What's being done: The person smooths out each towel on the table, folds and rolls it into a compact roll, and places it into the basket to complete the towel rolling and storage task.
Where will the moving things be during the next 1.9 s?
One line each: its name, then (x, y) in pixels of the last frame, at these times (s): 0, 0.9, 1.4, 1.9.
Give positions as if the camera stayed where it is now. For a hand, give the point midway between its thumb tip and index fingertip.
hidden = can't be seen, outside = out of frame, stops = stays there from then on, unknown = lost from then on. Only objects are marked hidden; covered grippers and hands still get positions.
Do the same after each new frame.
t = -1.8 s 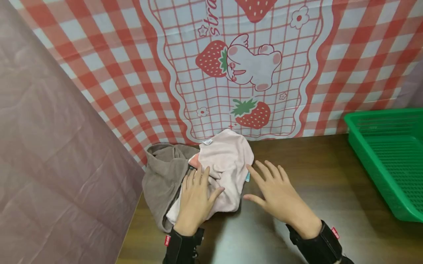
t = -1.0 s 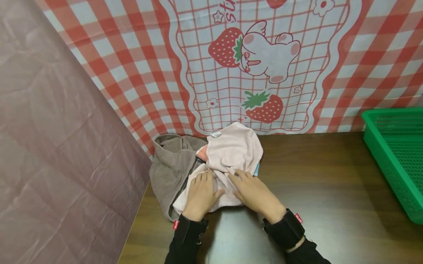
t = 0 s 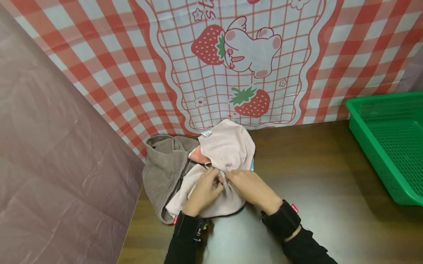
light pink towel: (223, 166) (229, 179) (231, 186) (237, 192)
left hand: (224, 182) (219, 184) (198, 191) (166, 199)
right hand: (233, 180) (249, 175) (280, 174) (313, 178)

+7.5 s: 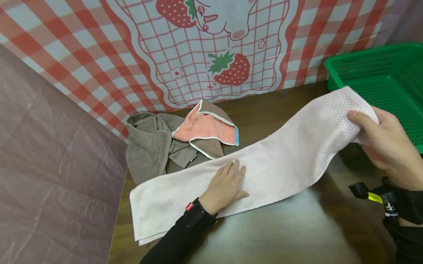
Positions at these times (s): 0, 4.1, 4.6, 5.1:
light pink towel: (261, 170) (259, 179) (256, 176) (255, 172)
right hand: (346, 111) (237, 140) (221, 163) (211, 176)

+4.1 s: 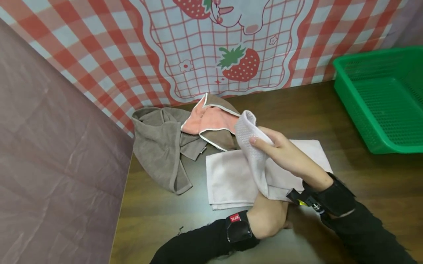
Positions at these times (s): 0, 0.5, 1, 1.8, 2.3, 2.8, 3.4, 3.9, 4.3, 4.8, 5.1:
light pink towel: (272, 175) (268, 171) (265, 168) (265, 166) (262, 171) (268, 175) (267, 174) (273, 178) (274, 176) (277, 177) (279, 183)
right hand: (250, 136) (232, 159) (221, 171) (225, 190) (265, 167) (293, 168) (289, 166) (284, 162) (279, 156) (278, 156) (280, 148)

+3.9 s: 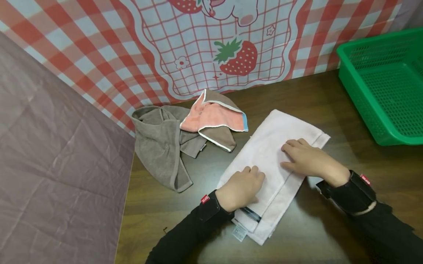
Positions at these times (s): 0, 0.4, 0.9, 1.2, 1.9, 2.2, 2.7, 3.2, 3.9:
light pink towel: (272, 175) (274, 173) (276, 173) (279, 180) (278, 174) (277, 175) (277, 179) stops
left hand: (261, 189) (278, 196) (289, 202) (288, 179) (255, 119) (255, 122) (251, 129) (251, 131) (252, 135)
right hand: (285, 158) (279, 151) (278, 152) (280, 143) (287, 118) (287, 121) (288, 127) (287, 132) (287, 132)

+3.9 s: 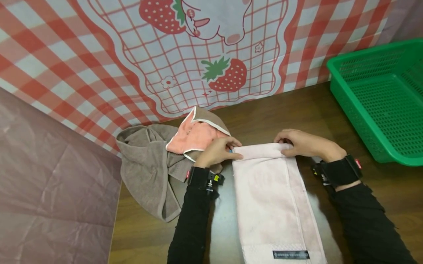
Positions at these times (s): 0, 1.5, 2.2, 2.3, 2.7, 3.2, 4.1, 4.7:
light pink towel: (274, 202) (274, 194) (271, 185) (268, 182) (268, 182) (267, 193) (269, 193) (266, 173)
left hand: (246, 152) (247, 154) (244, 153) (242, 153) (241, 155) (243, 163) (247, 164) (245, 152)
right hand: (281, 148) (280, 150) (283, 148) (283, 147) (282, 152) (284, 162) (281, 161) (276, 152)

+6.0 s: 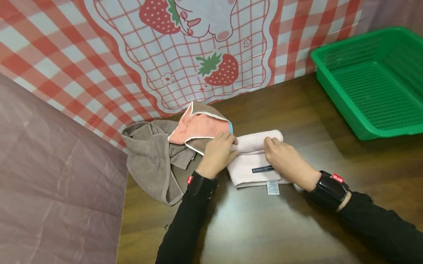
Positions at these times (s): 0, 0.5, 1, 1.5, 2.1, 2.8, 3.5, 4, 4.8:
light pink towel: (257, 155) (255, 156) (256, 156) (253, 149) (253, 147) (252, 146) (254, 151) stops
left hand: (240, 147) (239, 144) (238, 148) (239, 140) (237, 141) (237, 145) (242, 152) (245, 151) (248, 155)
right hand: (275, 146) (272, 144) (266, 139) (268, 135) (268, 137) (267, 141) (273, 151) (267, 145) (267, 151)

